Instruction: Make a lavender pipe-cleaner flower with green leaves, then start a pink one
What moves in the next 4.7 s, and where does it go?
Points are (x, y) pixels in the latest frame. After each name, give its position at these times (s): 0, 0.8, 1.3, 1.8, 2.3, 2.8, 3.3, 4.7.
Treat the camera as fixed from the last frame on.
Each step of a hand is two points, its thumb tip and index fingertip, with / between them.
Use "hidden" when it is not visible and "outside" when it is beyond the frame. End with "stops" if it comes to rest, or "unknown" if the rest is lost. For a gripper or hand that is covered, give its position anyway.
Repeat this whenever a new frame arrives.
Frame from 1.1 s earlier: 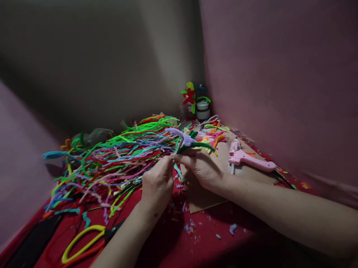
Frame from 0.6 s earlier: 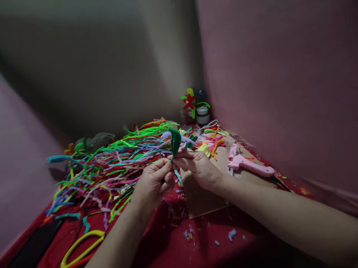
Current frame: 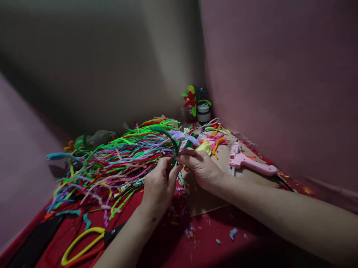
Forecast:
left hand: (178, 167)/(176, 164) (176, 163)/(172, 172) (176, 161)/(175, 169) (181, 166)/(179, 162) (173, 164)/(175, 165) (175, 160)/(175, 165) (178, 165)/(178, 166) (177, 164)/(177, 171)
right hand: (177, 158)/(178, 158) (173, 159)/(174, 161) (175, 158)/(168, 159) (176, 156)/(175, 156) (173, 161)/(167, 160) (176, 159)/(171, 157) (176, 158)/(176, 160) (176, 160)/(175, 160)

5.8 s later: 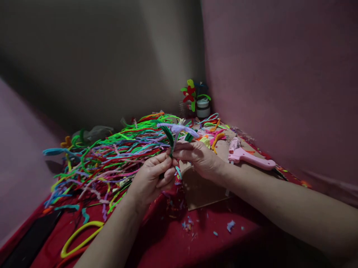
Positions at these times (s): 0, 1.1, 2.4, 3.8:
right hand: (173, 154)/(169, 154) (174, 154)/(170, 152) (173, 153)/(168, 153) (171, 157)/(170, 162)

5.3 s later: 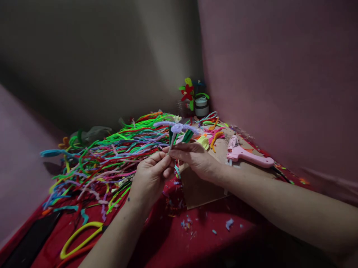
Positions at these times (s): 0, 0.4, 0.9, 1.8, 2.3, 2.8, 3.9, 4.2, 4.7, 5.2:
lavender pipe-cleaner flower with green leaf and stem: (175, 136) (174, 134) (174, 134) (178, 136) (175, 132) (177, 134) (173, 136) (168, 137) (159, 152) (160, 149)
left hand: (173, 156)/(173, 157) (171, 156)/(172, 157) (173, 158)/(174, 160) (174, 158)/(175, 161) (173, 156)/(171, 159) (175, 157)/(176, 160) (173, 157)/(172, 166) (168, 155)/(162, 146) (169, 161)/(161, 155) (166, 160)/(159, 148)
right hand: (169, 153)/(164, 153) (166, 154)/(164, 157) (170, 155)/(166, 157) (170, 151)/(164, 156) (170, 153)/(166, 152) (172, 153)/(169, 154) (169, 152)/(166, 156) (167, 155)/(162, 154) (163, 169)/(153, 169) (164, 167)/(156, 167)

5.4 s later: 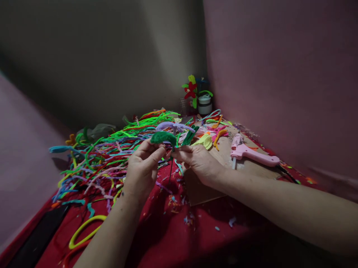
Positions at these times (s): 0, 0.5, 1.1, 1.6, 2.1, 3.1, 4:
lavender pipe-cleaner flower with green leaf and stem: (172, 137) (180, 133) stops
left hand: (166, 150)/(163, 140) (178, 156)/(175, 149) (175, 154)/(176, 157) (175, 153)/(175, 157) (174, 157)/(176, 155) (178, 154)/(176, 159) (176, 154)/(174, 157)
right hand: (170, 152)/(168, 154) (176, 146)/(175, 148) (172, 148)/(168, 153) (175, 151)/(170, 148) (175, 150)/(172, 149) (176, 150)/(173, 150) (177, 150)/(176, 156)

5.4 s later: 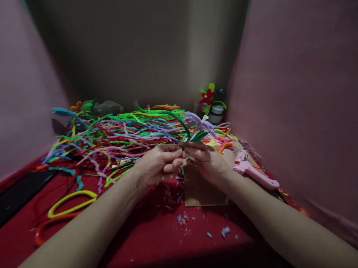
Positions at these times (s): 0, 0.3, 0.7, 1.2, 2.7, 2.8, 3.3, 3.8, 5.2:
lavender pipe-cleaner flower with green leaf and stem: (191, 132) (194, 131) (185, 138) (186, 139) (185, 138) (186, 137) (184, 140) (184, 140) (181, 138)
right hand: (186, 150)/(181, 145) (188, 150)/(186, 148) (178, 158)/(178, 158) (178, 159)/(176, 159) (178, 160)/(176, 159) (180, 158)/(176, 157) (177, 157)/(179, 166) (176, 162)/(176, 165) (177, 162)/(172, 163)

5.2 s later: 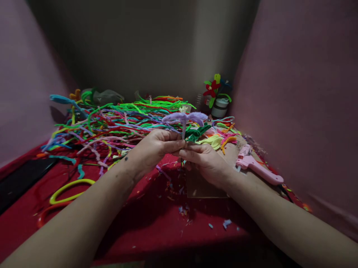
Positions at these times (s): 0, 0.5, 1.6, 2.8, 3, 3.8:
lavender pipe-cleaner flower with green leaf and stem: (184, 129) (188, 125) (187, 126) (178, 132) (183, 133) (176, 141)
left hand: (189, 144)/(188, 148) (189, 141)/(189, 141) (189, 142)/(186, 146) (184, 148)/(187, 148) (187, 148)/(190, 146) (180, 155)/(171, 163)
right hand: (180, 154)/(175, 154) (185, 147)/(181, 148) (184, 149)/(183, 152) (181, 159)/(182, 162) (181, 156)/(182, 160) (178, 165)/(180, 172)

